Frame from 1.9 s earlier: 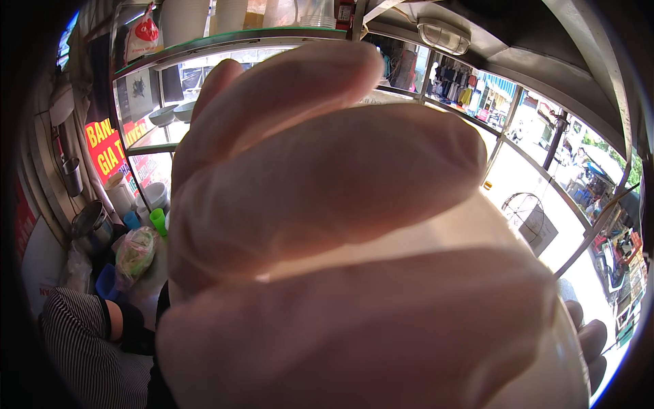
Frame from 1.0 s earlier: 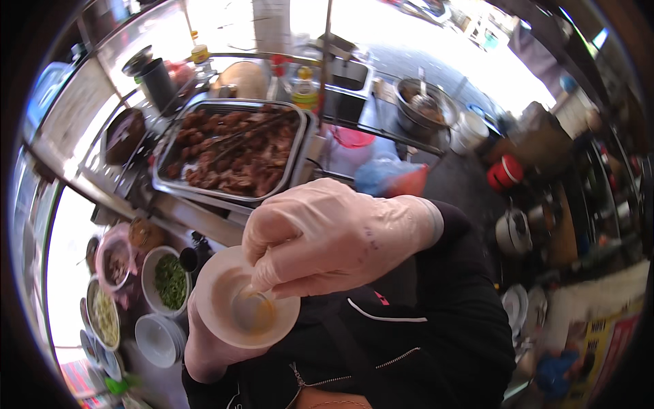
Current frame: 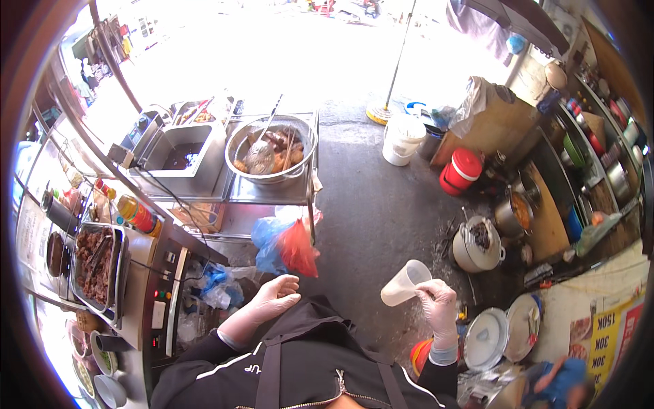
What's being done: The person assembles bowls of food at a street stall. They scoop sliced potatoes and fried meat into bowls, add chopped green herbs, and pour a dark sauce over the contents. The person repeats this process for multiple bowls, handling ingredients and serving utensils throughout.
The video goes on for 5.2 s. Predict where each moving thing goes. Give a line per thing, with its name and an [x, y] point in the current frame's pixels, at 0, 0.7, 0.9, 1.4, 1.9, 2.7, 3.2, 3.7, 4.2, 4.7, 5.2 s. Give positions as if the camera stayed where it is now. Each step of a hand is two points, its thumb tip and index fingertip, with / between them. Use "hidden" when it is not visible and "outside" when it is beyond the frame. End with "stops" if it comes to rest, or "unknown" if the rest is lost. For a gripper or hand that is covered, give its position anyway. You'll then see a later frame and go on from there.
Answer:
translucent plastic measuring cup: [406, 283] [420, 184] [413, 158] hidden hidden hidden hidden hidden hidden hidden hidden
white ceramic bowl: [108, 391] [108, 391] [108, 391] [108, 391] [108, 391] [108, 391] [108, 391] [108, 391] [113, 392] outside outside
left hand: [298, 296]/[297, 279] [328, 221]/[322, 218] [316, 236]/[308, 233] [361, 217]/[356, 222] [381, 248]/[374, 257] [332, 358]/[322, 367] outside [127, 408]/outside [113, 401]/[114, 403] outside outside
right hand: [418, 292]/[419, 288] [425, 185]/[426, 185] [418, 160]/[418, 160] [405, 130]/[404, 129] [386, 178]/[384, 180] [302, 297]/[295, 301] [196, 371]/[192, 376] [135, 398]/[132, 399] unknown

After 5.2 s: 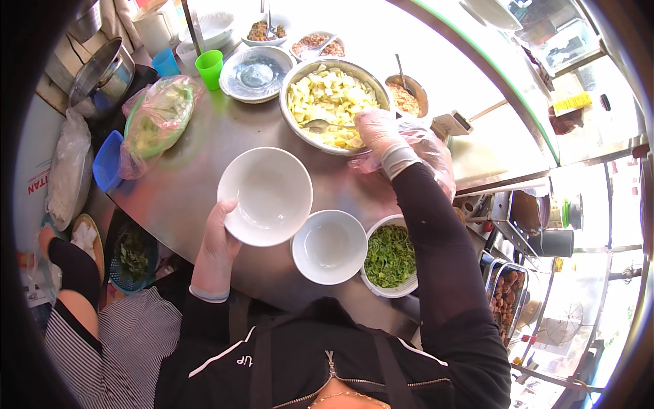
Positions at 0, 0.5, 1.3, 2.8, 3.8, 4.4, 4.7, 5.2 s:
white ceramic bowl: [265, 196] [286, 181] [294, 161] [396, 293] [469, 334] [471, 334] [473, 326] [473, 331]
metal serving spoon: [329, 125] [332, 120] [349, 113] hidden hidden hidden hidden hidden
metal tongs: hidden hidden hidden [490, 319] [510, 324] [514, 292] [505, 319] [508, 291]
scoop of potato slices: hidden hidden [329, 105] [387, 293] [462, 338] [467, 338] [466, 331] [466, 338]
fried meatball: hidden hidden hidden hidden [509, 307] [471, 323] [471, 316] [469, 322]
fried meatball: hidden hidden hidden hidden hidden [513, 275] [482, 315] [478, 326]
left hand: [233, 200]/[246, 184] [258, 184]/[269, 172] [268, 160]/[277, 153] [371, 270]/[386, 255] [473, 321]/[468, 309] [476, 322]/[469, 310] [477, 315]/[468, 304] [478, 320]/[470, 309]
right hand: [364, 125]/[359, 122] [352, 129]/[346, 126] [375, 127]/[364, 124] [491, 339]/[499, 331] [511, 344]/[515, 335] [516, 301]/[519, 295] [512, 338]/[514, 326] [510, 307]/[512, 300]

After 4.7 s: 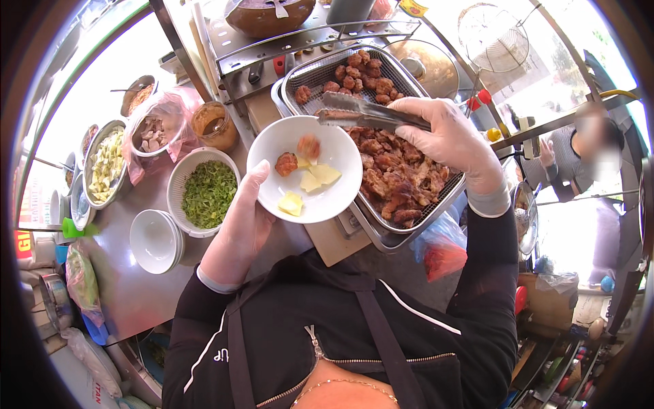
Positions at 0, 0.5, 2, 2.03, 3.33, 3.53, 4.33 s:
white ceramic bowl: [305, 170] [309, 176] [299, 187] [299, 187] [322, 211] [329, 210] [307, 205]
metal tongs: [370, 113] [364, 85] [336, 103] [334, 103] [429, 176] [420, 194] [402, 185]
scoop of potato slices: [310, 182] [315, 189] [304, 200] [303, 201] [322, 225] [328, 226] [307, 225]
fried meatball: [286, 164] [286, 173] [277, 187] [276, 188] [301, 209] [307, 207] [285, 206]
fried meatball: [309, 147] [313, 162] [305, 174] [305, 175] [330, 197] [336, 196] hidden
fried meatball: hidden hidden [286, 170] [286, 170] [312, 191] [319, 190] hidden
fried meatball: [302, 95] [302, 95] [306, 104] [306, 104] [334, 227] [341, 227] [320, 218]
fried meat slices: hidden hidden hidden hidden [390, 163] [376, 176] [303, 190]
left hand: [265, 162]/[283, 155] [268, 166]/[288, 157] [259, 189]/[273, 176] [259, 190]/[273, 176] [288, 216]/[296, 193] [297, 217]/[303, 191] [273, 220]/[279, 196]
right hand: [403, 121]/[393, 107] [384, 95]/[382, 86] [356, 111]/[356, 101] [355, 111]/[354, 101] [457, 188]/[451, 176] [449, 209]/[441, 193] [427, 195]/[422, 180]

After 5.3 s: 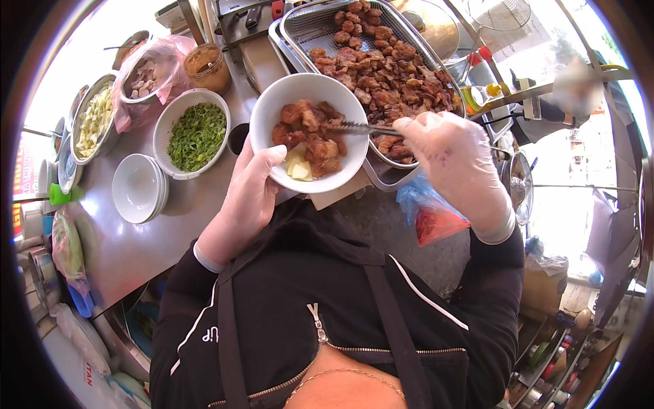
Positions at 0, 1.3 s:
white ceramic bowl: [310, 133] [285, 146]
metal tongs: [366, 129] [430, 101]
scoop of potato slices: [297, 164] [257, 178]
fried meat slices: [301, 118] [286, 138]
left hand: [280, 150]/[279, 118] [251, 163]/[256, 138]
right hand: [419, 141]/[414, 133] [454, 118]/[450, 105]

